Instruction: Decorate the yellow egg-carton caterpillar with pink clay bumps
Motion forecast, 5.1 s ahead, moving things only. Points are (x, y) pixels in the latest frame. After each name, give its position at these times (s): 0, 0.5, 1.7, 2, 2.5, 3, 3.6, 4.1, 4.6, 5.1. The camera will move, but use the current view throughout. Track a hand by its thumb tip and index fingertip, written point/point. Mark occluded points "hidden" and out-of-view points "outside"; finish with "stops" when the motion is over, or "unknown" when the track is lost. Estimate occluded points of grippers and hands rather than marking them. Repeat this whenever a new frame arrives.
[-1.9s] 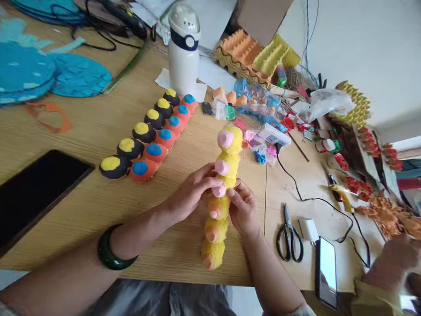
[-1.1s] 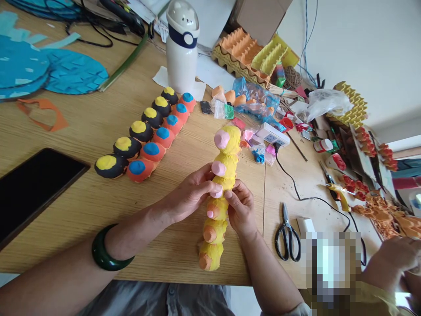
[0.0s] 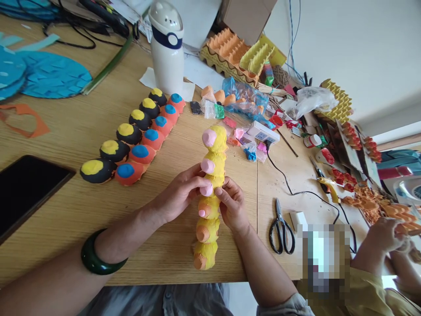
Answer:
left hand: (213, 180)/(210, 178) (215, 181)/(214, 177) (221, 182)/(220, 170) (220, 182)/(218, 171) (218, 177)/(217, 171) (217, 183)/(220, 170) (220, 188)/(222, 163) (219, 187)/(219, 158) (220, 181)/(223, 158) (217, 180)/(220, 163)
right hand: (216, 188)/(215, 189) (215, 187)/(215, 189) (226, 179)/(220, 182) (225, 179)/(221, 183) (224, 181)/(220, 180) (226, 179)/(222, 179) (225, 178)/(222, 180) (225, 178)/(222, 183) (222, 181)/(222, 185) (217, 185)/(219, 188)

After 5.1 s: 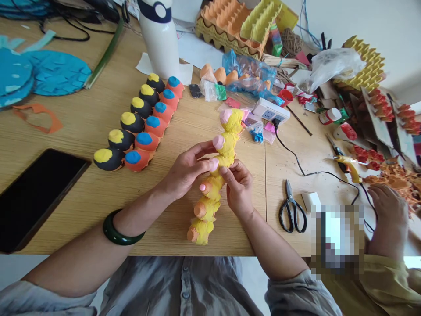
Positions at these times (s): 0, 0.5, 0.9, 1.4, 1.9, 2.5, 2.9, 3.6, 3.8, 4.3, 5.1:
left hand: (220, 161)/(223, 144) (220, 162)/(219, 146) (216, 159)/(222, 144) (220, 161)/(224, 143) (222, 165)/(222, 140) (221, 159)/(224, 139) (216, 154)/(223, 140) (223, 165)/(225, 147) (222, 170)/(226, 146) (223, 160)/(225, 149) (223, 163)/(225, 149)
right hand: (221, 166)/(224, 170) (219, 166)/(222, 170) (220, 166)/(221, 169) (221, 165)/(222, 168) (223, 164)/(223, 165) (229, 160)/(227, 161) (233, 158)/(229, 159) (228, 162)/(223, 163) stops

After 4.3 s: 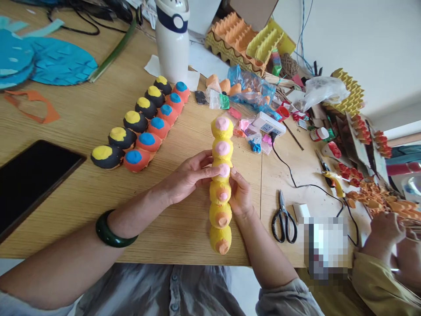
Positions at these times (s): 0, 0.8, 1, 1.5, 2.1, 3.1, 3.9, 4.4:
left hand: (227, 168)/(228, 156) (227, 171)/(227, 157) (226, 174)/(228, 155) (228, 174)/(226, 157) (224, 170)/(230, 155) (224, 170)/(230, 155) (227, 176)/(228, 155) (227, 178)/(224, 153)

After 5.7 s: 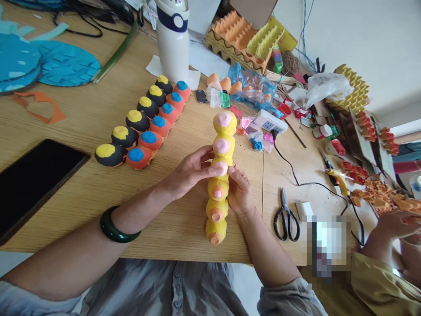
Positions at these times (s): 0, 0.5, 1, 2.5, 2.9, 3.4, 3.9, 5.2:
yellow egg-carton caterpillar with pink clay bumps: (220, 179) (220, 179) (220, 180) (220, 180) (222, 179) (228, 182) (224, 184) (223, 179)
left hand: (227, 168)/(227, 152) (227, 170)/(225, 152) (218, 151)/(225, 157) (230, 172)/(222, 149) (230, 178)/(217, 140) (230, 176)/(221, 140) (225, 167)/(229, 162) (229, 167)/(227, 154)

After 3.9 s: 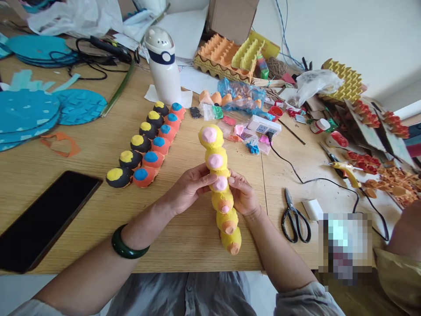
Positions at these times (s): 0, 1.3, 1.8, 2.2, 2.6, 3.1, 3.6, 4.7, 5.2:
yellow egg-carton caterpillar with pink clay bumps: (221, 191) (221, 187) (223, 189) (216, 186) (203, 178) (219, 166) stops
left hand: (219, 176)/(224, 170) (224, 175)/(222, 163) (222, 180)/(220, 160) (218, 170)/(217, 165) (207, 158)/(204, 153) (213, 163)/(220, 159) (222, 174)/(219, 161) (219, 174)/(222, 165) (215, 164)/(222, 166)
right hand: (228, 179)/(223, 179) (224, 172)/(222, 175) (227, 173)/(224, 174) (221, 170)/(218, 177) (213, 174)/(211, 174) (226, 169)/(223, 166) stops

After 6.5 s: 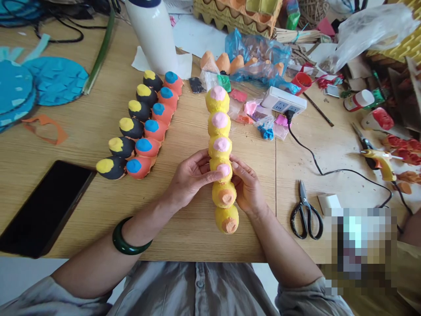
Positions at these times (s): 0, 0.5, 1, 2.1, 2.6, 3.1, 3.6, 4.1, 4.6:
left hand: (228, 173)/(222, 153) (222, 166)/(228, 154) (224, 173)/(223, 152) (225, 175)/(226, 145) (228, 172)/(223, 149) (225, 169)/(230, 149) (226, 173)/(226, 148) (220, 165)/(228, 152) (220, 169)/(226, 157)
right hand: (231, 161)/(223, 156) (231, 162)/(227, 154) (229, 164)/(225, 156) (234, 159)/(228, 153) (232, 159)/(226, 154) (234, 159)/(230, 151) (231, 165)/(234, 151) (229, 168)/(233, 153) (226, 171)/(230, 154)

